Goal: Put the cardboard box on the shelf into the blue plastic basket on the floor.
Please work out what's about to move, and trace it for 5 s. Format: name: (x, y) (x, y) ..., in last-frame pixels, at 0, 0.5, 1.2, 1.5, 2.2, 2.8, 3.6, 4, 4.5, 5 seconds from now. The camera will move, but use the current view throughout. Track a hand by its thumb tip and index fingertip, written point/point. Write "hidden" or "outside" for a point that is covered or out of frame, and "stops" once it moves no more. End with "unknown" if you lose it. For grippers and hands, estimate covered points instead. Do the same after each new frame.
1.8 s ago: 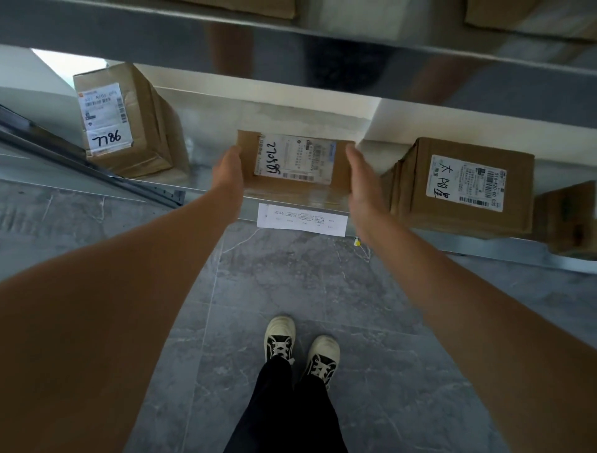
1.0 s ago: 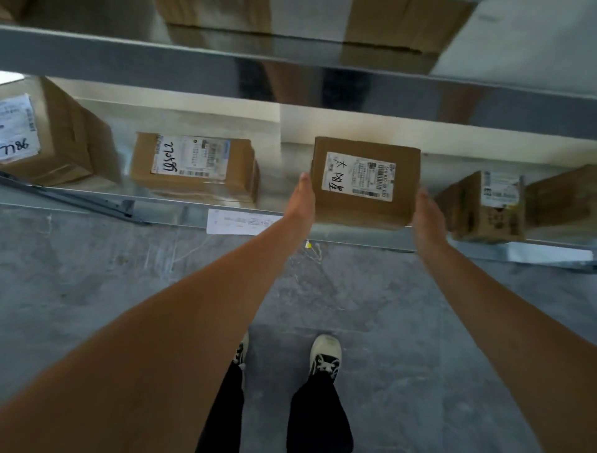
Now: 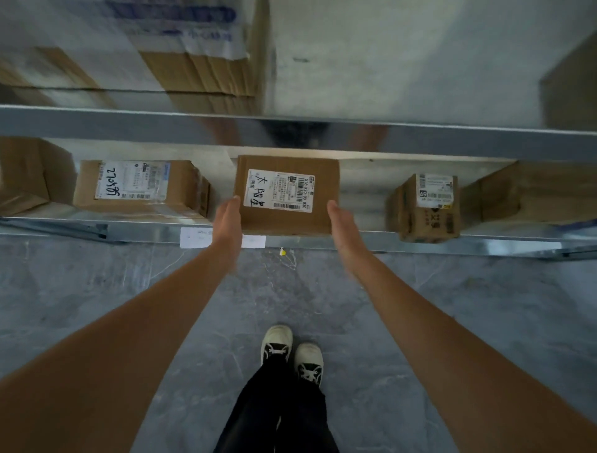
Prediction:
large brown box with handwritten Chinese label: (286, 194) (258, 192) stops
small brown box with barcode label: (429, 206) (429, 206) (436, 195) (437, 203) (398, 204) stops
taped brown box with two labels, marked 7786: (546, 191) (546, 191) (546, 191) (546, 191) (546, 191) (546, 191) (544, 226) (553, 231) (552, 239) (503, 194)
left hand: (238, 199)/(241, 200) (368, 182)/(343, 164) (422, 198)/(419, 191) (432, 219)/(419, 202) (381, 178)/(404, 190) (519, 201)/(493, 199) (536, 222)/(554, 221) (544, 221)/(547, 217) (534, 216)/(557, 223) (493, 199)/(505, 194)
right hand: (326, 196)/(320, 212) (459, 215)/(462, 211) (448, 210)/(456, 193) (443, 233)/(466, 204) (422, 185)/(404, 193) outside outside outside outside (578, 190)/(550, 190)

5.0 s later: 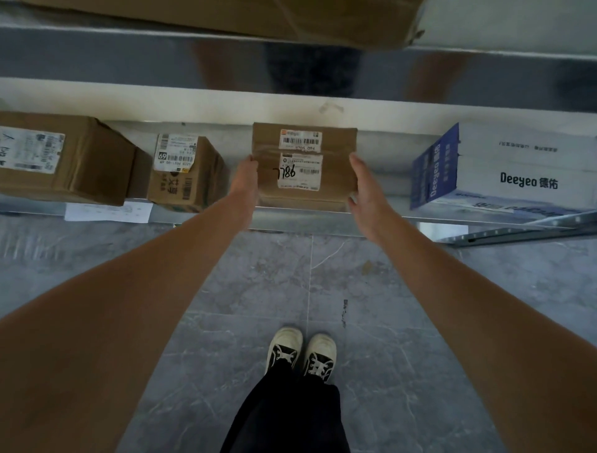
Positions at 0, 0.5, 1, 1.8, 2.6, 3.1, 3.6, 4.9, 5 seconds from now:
white and blue Deeyeo cardboard box: (511, 172) (511, 172) (475, 170) (450, 196) (511, 258) outside outside outside outside
left hand: (258, 165)/(275, 161) (383, 200)/(381, 179) (457, 177)/(453, 182) (453, 169)/(466, 173) outside/(557, 228) outside unknown
right hand: (344, 156)/(346, 160) (539, 185)/(542, 189) (593, 183)/(582, 193) outside/(585, 199) outside unknown

